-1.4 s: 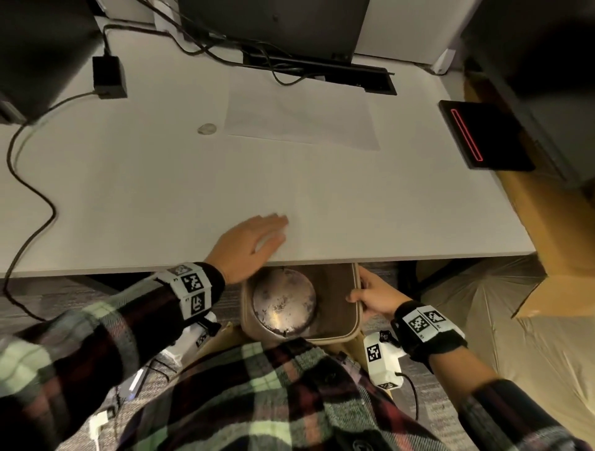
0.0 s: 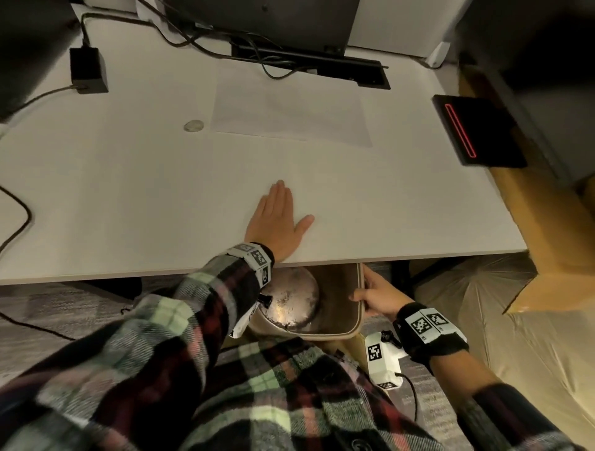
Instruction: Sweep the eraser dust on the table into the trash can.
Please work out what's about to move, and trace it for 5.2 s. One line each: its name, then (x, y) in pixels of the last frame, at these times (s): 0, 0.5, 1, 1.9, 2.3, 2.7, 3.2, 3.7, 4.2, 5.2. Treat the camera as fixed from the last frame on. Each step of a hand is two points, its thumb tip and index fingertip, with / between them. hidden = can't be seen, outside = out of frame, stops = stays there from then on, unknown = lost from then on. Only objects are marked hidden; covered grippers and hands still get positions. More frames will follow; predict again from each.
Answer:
beige plastic trash can: (307, 299) (320, 301) (334, 308) (301, 300) (271, 299) (274, 299) (309, 321) (330, 296) (357, 299) (367, 296)
left hand: (309, 215)/(287, 188) (350, 270)/(360, 245) (371, 284)/(377, 247) (315, 262)/(323, 247) (105, 211)/(64, 196) (223, 218)/(195, 188) (347, 285)/(351, 267) (291, 182)/(259, 163) (390, 273)/(396, 238) (422, 246)/(425, 221)
right hand: (351, 298)/(342, 270) (361, 299)/(354, 270) (367, 301)/(362, 270) (341, 289)/(334, 273) (314, 288)/(310, 286) (315, 288)/(314, 287) (335, 291)/(327, 276) (372, 296)/(364, 271) (397, 301)/(392, 271) (406, 303)/(401, 272)

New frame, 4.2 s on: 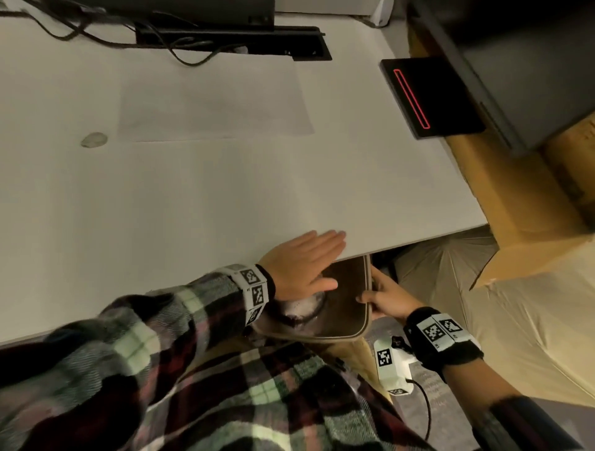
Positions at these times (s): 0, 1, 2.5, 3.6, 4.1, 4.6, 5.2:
beige plastic trash can: (317, 302) (327, 297) (353, 291) (365, 282) (358, 269) (357, 281) (354, 282)
left hand: (340, 279)/(345, 236) (373, 243)/(376, 212) (368, 288)/(375, 276) (324, 262)/(317, 265) (328, 258)/(330, 247) (329, 268)/(329, 260) (333, 272)/(329, 267)
right hand: (358, 298)/(350, 267) (367, 299)/(360, 266) (388, 291)/(377, 261) (399, 277)/(394, 273) (395, 284)/(386, 274) (388, 290)/(383, 285) (377, 294)/(383, 285)

